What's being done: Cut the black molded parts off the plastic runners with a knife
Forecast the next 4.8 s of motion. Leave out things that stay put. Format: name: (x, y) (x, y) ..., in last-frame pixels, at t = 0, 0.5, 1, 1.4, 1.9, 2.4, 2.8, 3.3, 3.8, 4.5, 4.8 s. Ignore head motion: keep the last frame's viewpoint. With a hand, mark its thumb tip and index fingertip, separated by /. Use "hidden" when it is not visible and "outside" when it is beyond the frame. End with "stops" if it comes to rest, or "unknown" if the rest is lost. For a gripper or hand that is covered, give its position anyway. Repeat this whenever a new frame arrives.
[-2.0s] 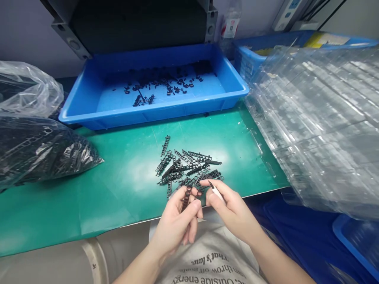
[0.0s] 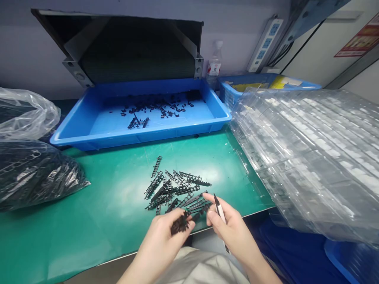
white-handled craft knife: (221, 213) (202, 221) (197, 230) (196, 232) (216, 220) (223, 216) (216, 204) (205, 209) (196, 223) (206, 210) (214, 217)
bunch of black plastic runners: (180, 223) (175, 223) (177, 224) (177, 224) (177, 214) (188, 200) (180, 209) (172, 214) (173, 218) (163, 212) (179, 211)
left hand: (191, 219)/(189, 227) (190, 223)/(188, 226) (191, 223)/(185, 231) (191, 222)/(187, 227) (187, 214)/(184, 210) (184, 203)/(185, 199) (185, 212)/(181, 213) (190, 216)/(187, 225) (186, 218)/(183, 227) (175, 210)/(173, 209) (172, 215)/(175, 207)
right hand: (209, 209)/(203, 200) (200, 222)/(190, 209) (200, 232)/(190, 216) (201, 234)/(190, 217) (212, 222)/(204, 205) (215, 212)/(209, 198) (204, 198)/(199, 202) (198, 210)/(190, 207) (197, 225)/(187, 211) (207, 214)/(198, 199) (205, 214)/(199, 200)

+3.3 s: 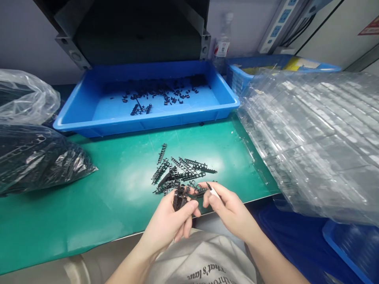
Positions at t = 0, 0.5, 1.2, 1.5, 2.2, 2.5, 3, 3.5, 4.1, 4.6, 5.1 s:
white-handled craft knife: (214, 193) (204, 205) (214, 194) (221, 201) (212, 203) (205, 213) (206, 216) (205, 214) (230, 208) (232, 205) (236, 199)
bunch of black plastic runners: (181, 197) (181, 201) (172, 195) (185, 196) (181, 205) (183, 207) (184, 208) (185, 206) (193, 201) (190, 201) (200, 188)
left hand: (199, 199)/(196, 207) (194, 201)/(191, 209) (183, 194)/(181, 193) (179, 199)/(181, 191) (195, 207)/(190, 209) (197, 208)/(191, 208) (198, 209)/(191, 212) (200, 207)/(193, 211) (206, 201)/(202, 204) (203, 201)/(200, 204) (195, 190)/(195, 194)
right hand: (206, 194)/(198, 191) (206, 207)/(195, 195) (215, 197)/(205, 184) (212, 198)/(206, 185) (204, 206)/(195, 195) (207, 215)/(195, 202) (208, 217)/(196, 202) (210, 215)/(197, 200) (222, 205)/(214, 194) (219, 200)/(221, 211) (224, 193)/(222, 197)

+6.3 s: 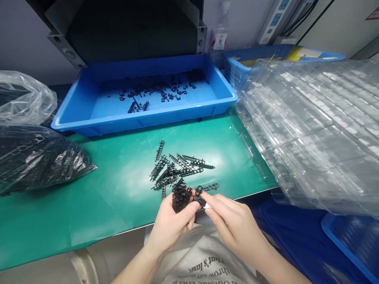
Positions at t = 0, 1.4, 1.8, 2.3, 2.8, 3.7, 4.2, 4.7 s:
white-handled craft knife: (207, 206) (207, 206) (206, 207) (219, 188) (220, 189) (218, 195) (211, 203) (210, 203)
bunch of black plastic runners: (182, 197) (183, 197) (183, 199) (180, 199) (176, 194) (187, 195) (190, 199) (190, 199)
black plastic runner strip: (209, 188) (209, 188) (209, 188) (203, 190) (204, 192) (206, 191) (204, 196) (204, 195)
left hand: (199, 199)/(194, 197) (202, 200)/(194, 198) (200, 200)/(193, 205) (199, 197)/(191, 202) (192, 195)/(186, 201) (204, 198)/(200, 197) (203, 199)/(199, 199) (200, 198)/(196, 205)
right hand: (210, 208)/(197, 194) (211, 209)/(199, 195) (210, 207)/(198, 194) (213, 188)/(211, 176) (215, 190)/(211, 188) (217, 195)/(205, 187) (214, 204)/(203, 192) (213, 204)/(202, 193)

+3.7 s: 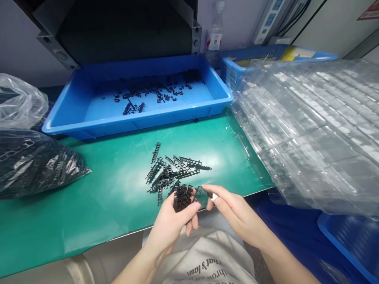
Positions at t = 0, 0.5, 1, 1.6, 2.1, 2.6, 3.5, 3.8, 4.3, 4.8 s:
white-handled craft knife: (214, 197) (207, 205) (206, 206) (209, 199) (216, 200) (223, 200) (213, 202) (211, 196) (202, 208) (199, 212)
bunch of black plastic runners: hidden hidden hidden hidden hidden (168, 195) (171, 192) (189, 212) (190, 205) (191, 206)
left hand: (200, 200)/(197, 199) (199, 202)/(195, 201) (196, 200)/(192, 207) (196, 200)/(191, 205) outside (32, 141)/(28, 134) (170, 184)/(168, 185) (192, 209)/(194, 217) (192, 209)/(190, 206) (194, 210)/(190, 208)
right hand: (213, 197)/(201, 189) (210, 207)/(199, 194) (209, 206)/(199, 195) (211, 203)/(200, 191) unknown

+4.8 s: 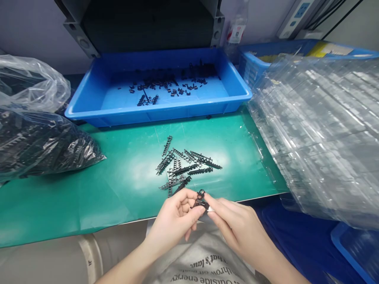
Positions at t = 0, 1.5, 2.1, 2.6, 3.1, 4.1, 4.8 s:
white-handled craft knife: (210, 208) (214, 195) (201, 206) (200, 207) (202, 202) (208, 191) (202, 203)
bunch of black plastic runners: (201, 202) (184, 207) (183, 203) (184, 204) (176, 201) (179, 194) (184, 199)
left hand: (205, 206)/(200, 204) (192, 211)/(188, 208) (191, 205)/(189, 199) (192, 204)/(190, 201) (183, 195)/(181, 195) (190, 195)/(192, 196) (194, 197)/(192, 194)
right hand: (212, 211)/(199, 196) (201, 196)/(197, 196) (202, 209)/(192, 194) (203, 209)/(192, 194) (206, 205)/(194, 191) (200, 191)/(194, 189) (204, 203)/(195, 190)

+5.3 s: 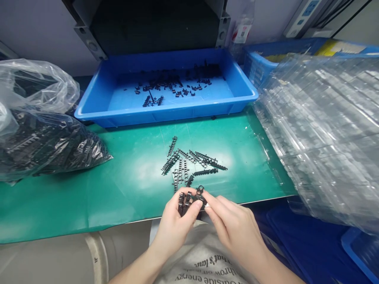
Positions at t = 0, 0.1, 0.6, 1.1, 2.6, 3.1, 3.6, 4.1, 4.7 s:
white-handled craft knife: (207, 205) (206, 204) (217, 204) (225, 205) (210, 210) (208, 211) (218, 205) (214, 195) (207, 206)
bunch of black plastic runners: (189, 202) (189, 202) (189, 206) (180, 198) (189, 203) (189, 204) (170, 187) (181, 211) (182, 198)
left hand: (199, 198)/(196, 196) (199, 198)/(195, 197) (199, 204)/(196, 204) (187, 196)/(186, 189) (204, 204)/(198, 210) (202, 204)/(195, 210) (175, 187)/(169, 184) (191, 210)/(184, 214) (199, 200)/(195, 205)
right hand: (211, 206)/(200, 192) (210, 206)/(199, 192) (208, 202)/(203, 192) (213, 202)/(204, 190) (213, 212)/(200, 198) (212, 212)/(200, 198) (212, 205)/(205, 188) (201, 193)/(197, 196) (211, 207)/(197, 193)

